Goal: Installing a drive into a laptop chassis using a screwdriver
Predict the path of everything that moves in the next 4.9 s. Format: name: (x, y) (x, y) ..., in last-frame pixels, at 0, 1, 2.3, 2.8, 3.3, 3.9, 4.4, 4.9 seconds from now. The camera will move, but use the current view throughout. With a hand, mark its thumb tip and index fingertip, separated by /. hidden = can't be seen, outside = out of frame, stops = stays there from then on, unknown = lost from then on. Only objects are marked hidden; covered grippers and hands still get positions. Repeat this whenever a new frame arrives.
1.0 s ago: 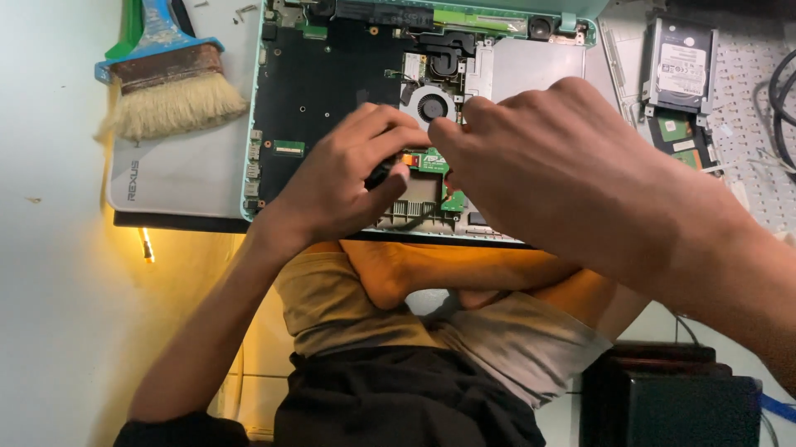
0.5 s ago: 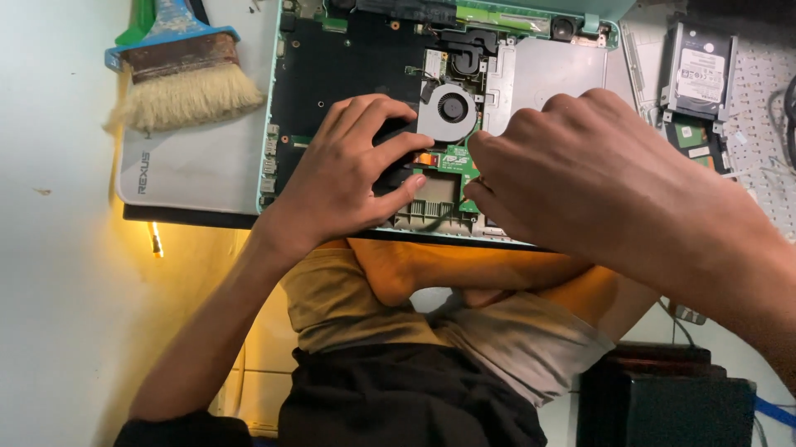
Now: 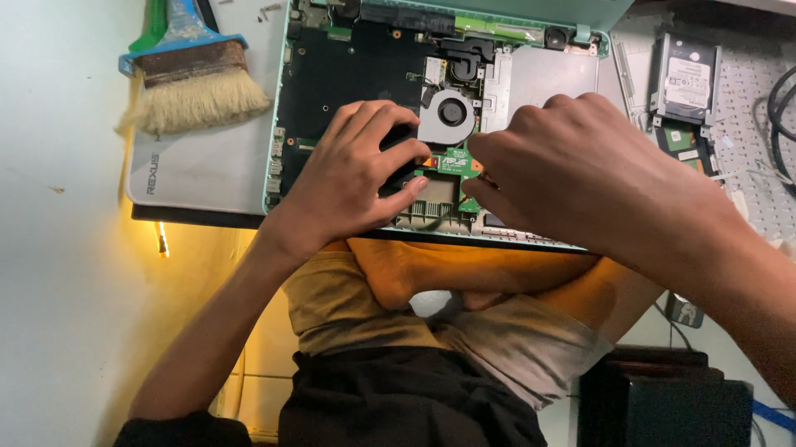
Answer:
orange and black screwdriver: hidden (547, 67) (582, 65) (574, 68) (575, 73) (549, 81) (612, 73) (578, 108)
left hand: (420, 178)/(418, 156) (440, 167)/(449, 150) (467, 111)/(481, 96) (459, 91)/(467, 80) (466, 87)/(478, 82) (464, 108)/(464, 80) (468, 104)/(464, 81) (445, 77)/(457, 66)
right hand: (483, 180)/(519, 172) (534, 58)/(554, 58) (575, 54)/(591, 65) (564, 59)/(581, 62) (566, 67)/(581, 65) (536, 73)/(555, 74) (621, 83)/(615, 57) (548, 100)/(576, 101)

